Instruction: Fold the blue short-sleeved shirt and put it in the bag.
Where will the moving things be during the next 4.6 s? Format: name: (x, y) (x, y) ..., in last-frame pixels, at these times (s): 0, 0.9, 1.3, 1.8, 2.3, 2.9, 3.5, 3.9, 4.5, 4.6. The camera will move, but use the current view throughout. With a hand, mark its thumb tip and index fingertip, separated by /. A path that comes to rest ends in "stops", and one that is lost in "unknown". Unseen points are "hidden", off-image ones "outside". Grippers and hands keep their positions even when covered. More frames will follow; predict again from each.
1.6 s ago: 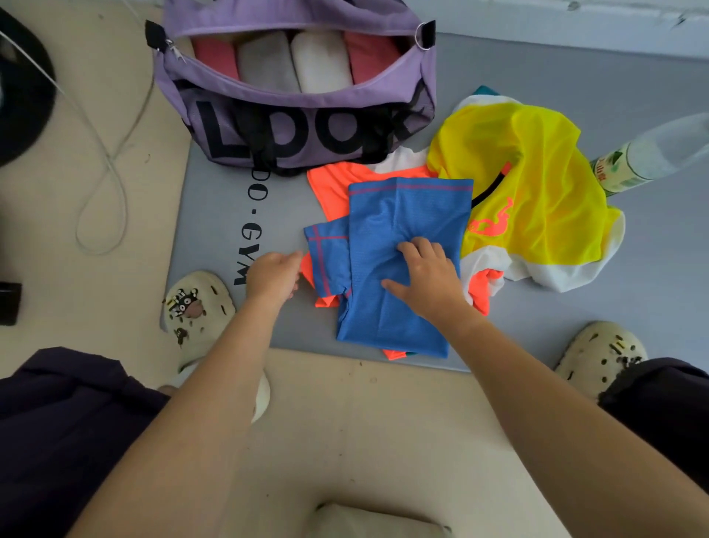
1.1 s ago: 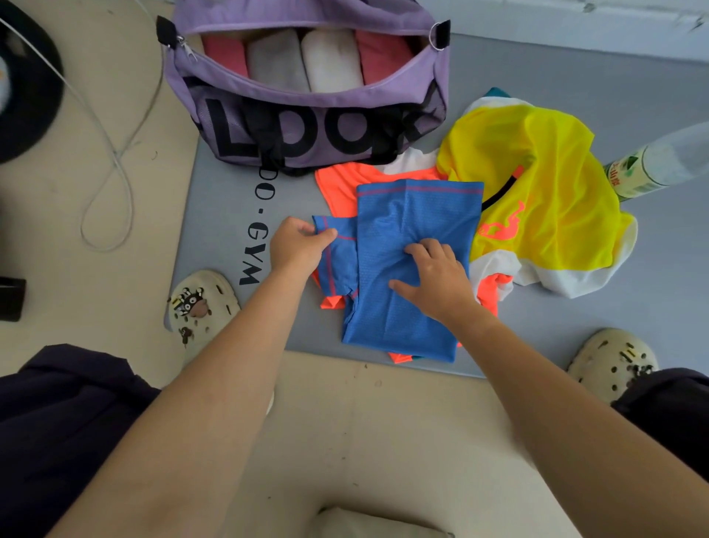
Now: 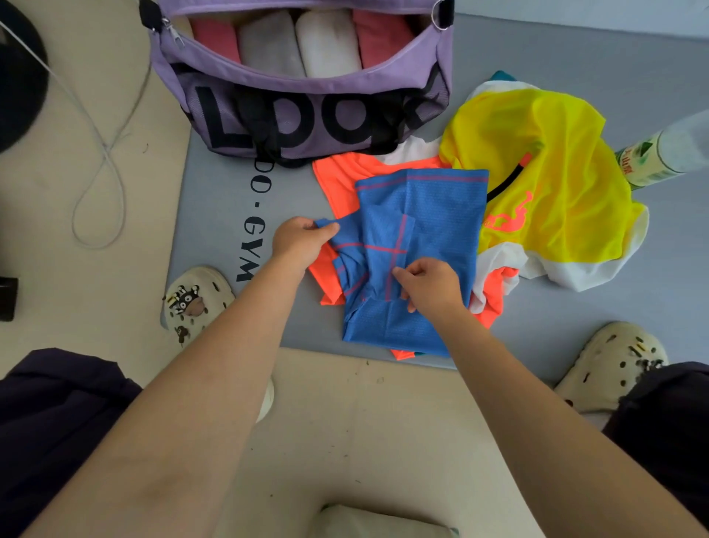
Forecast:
blue short-sleeved shirt: (412, 257) (410, 256) (416, 253) (416, 255) (416, 259) (419, 268) (432, 269) (424, 248) stops
left hand: (338, 227)/(328, 236) (341, 237)/(339, 234) (354, 221)/(355, 222) (373, 232)/(361, 229) (367, 311)/(352, 332) (363, 340)/(353, 343) (372, 269)/(375, 270) (372, 208)/(365, 214) (379, 241)/(358, 257) (383, 242)/(366, 238)
right hand: (396, 268)/(408, 283) (392, 243)/(391, 242) (383, 246)/(381, 263) (396, 248)/(405, 272) (455, 311)/(470, 327) (468, 356)/(474, 363) (497, 276)/(497, 274) (479, 209)/(487, 210) (466, 232)/(487, 238) (469, 230)/(490, 233)

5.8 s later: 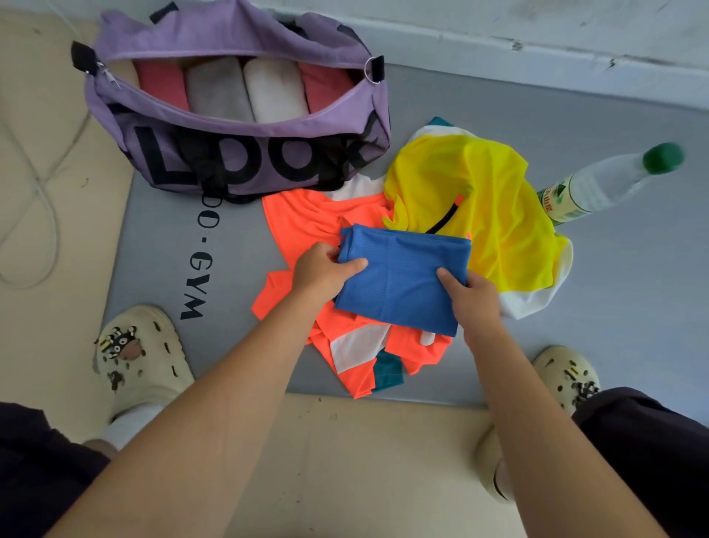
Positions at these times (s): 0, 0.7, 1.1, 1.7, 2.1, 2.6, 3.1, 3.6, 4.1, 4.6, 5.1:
blue short-sleeved shirt: (402, 278) (406, 283) (432, 296) (422, 296) (427, 298) (409, 292) (298, 116) (255, 50) (277, 113) (265, 91) (244, 82)
left hand: (364, 261)/(344, 264) (369, 257)/(357, 250) (389, 264)/(371, 243) (416, 280)/(383, 277) (420, 284)/(405, 282) (391, 268)/(385, 263) (228, 89)/(224, 77) (175, 31)/(167, 30) (206, 83)/(202, 89) (189, 36)/(158, 19) (313, 95)/(300, 121)
right hand: (440, 265)/(443, 273) (449, 271)/(450, 279) (474, 294)/(475, 301) (475, 295)/(475, 302) (477, 301)/(478, 308) (476, 273)/(470, 273) (364, 90)/(354, 84) (290, 14)/(286, 8) (296, 75)/(306, 79) (271, 48)/(306, 42) (363, 90)/(361, 88)

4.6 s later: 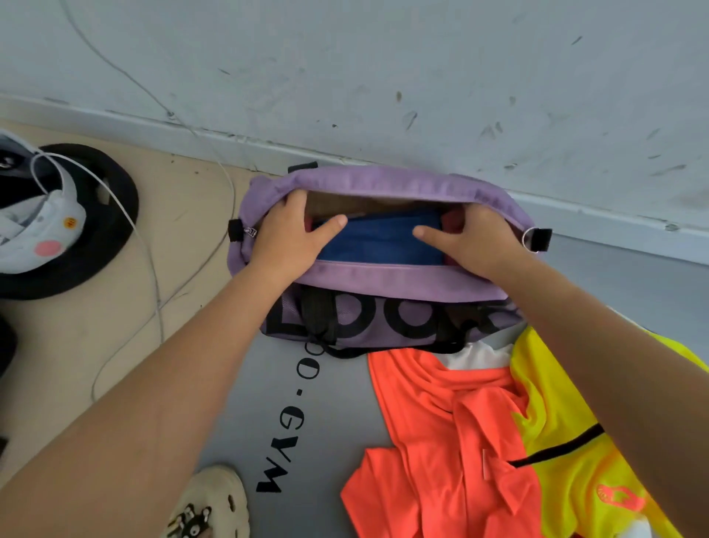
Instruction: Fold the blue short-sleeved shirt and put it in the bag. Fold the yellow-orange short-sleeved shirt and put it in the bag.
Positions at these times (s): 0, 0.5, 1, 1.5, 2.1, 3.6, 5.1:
yellow-orange short-sleeved shirt: (587, 438) (587, 438) (615, 429) outside hidden hidden hidden
left hand: (341, 211)/(312, 192) (476, 298)/(454, 320) (519, 446)/(493, 431) (624, 447)/(592, 430) unknown
right hand: (416, 226)/(445, 216) (536, 299)/(533, 294) (652, 486)/(667, 507) (660, 537)/outside unknown

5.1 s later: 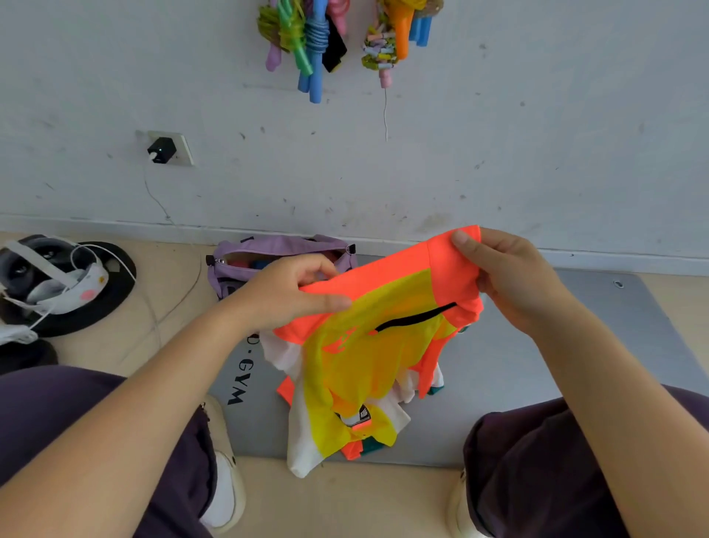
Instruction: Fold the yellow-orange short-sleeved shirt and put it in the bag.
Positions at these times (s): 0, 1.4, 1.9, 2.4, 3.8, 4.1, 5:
yellow-orange short-sleeved shirt: (371, 338) (382, 345) (375, 354) (374, 354) (357, 352) (351, 353) (356, 322)
left hand: (351, 300)/(342, 287) (359, 342)/(345, 335) (386, 298)/(383, 293) (377, 309)/(368, 303) (320, 262)/(319, 264) (325, 259)/(324, 264) (350, 246)/(353, 220)
right hand: (457, 235)/(438, 244) (437, 242)/(419, 253) (410, 269)/(400, 270) (409, 265)/(401, 264) (419, 276)/(419, 250) (419, 290)/(425, 282) (377, 283)/(363, 282)

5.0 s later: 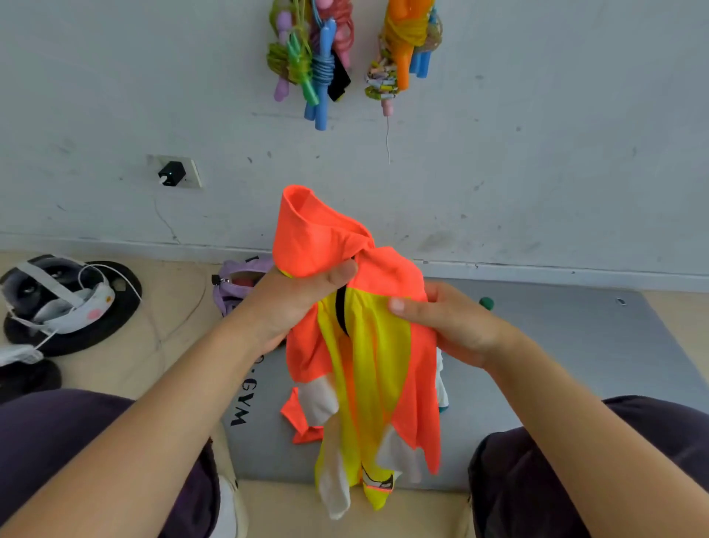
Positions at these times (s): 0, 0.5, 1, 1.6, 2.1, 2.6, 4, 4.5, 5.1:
yellow-orange short-sleeved shirt: (363, 344) (365, 349) (357, 361) (353, 325) (358, 354) (370, 352) (356, 429) (355, 435) (350, 431)
left hand: (358, 272)/(360, 245) (324, 266)/(314, 268) (280, 261)/(282, 256) (266, 172)/(193, 179) (233, 160)/(247, 181) (265, 196)/(251, 211) (261, 400)/(269, 408) (273, 408)/(276, 410) (268, 419)/(270, 426)
right hand: (383, 306)/(369, 304) (437, 259)/(426, 264) (463, 280)/(470, 294) (504, 156)/(483, 179) (529, 194)/(488, 219) (434, 194)/(440, 207) (413, 396)/(426, 400) (416, 399)/(419, 424) (412, 408)/(408, 422)

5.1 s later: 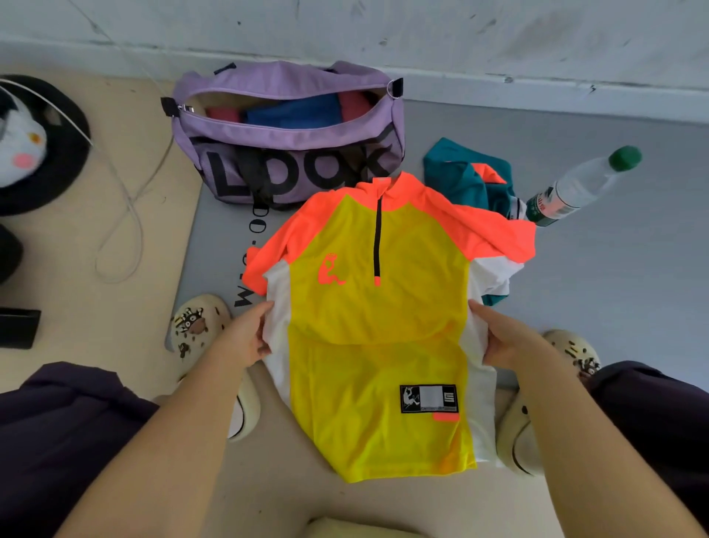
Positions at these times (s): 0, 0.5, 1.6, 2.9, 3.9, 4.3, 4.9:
yellow-orange short-sleeved shirt: (379, 327) (380, 310) (379, 300) (384, 283) (379, 317) (379, 318) (377, 311)
left hand: (276, 307)/(280, 316) (251, 258)/(248, 248) (315, 274)/(299, 271) (322, 327)/(290, 348) (321, 247)/(313, 252) (339, 258)/(330, 264) (412, 320)/(407, 286)
right hand: (462, 306)/(454, 318) (500, 258)/(508, 243) (435, 258)/(443, 244) (446, 333)/(465, 338) (429, 264)/(442, 264) (427, 270)/(438, 274) (512, 315)/(510, 315)

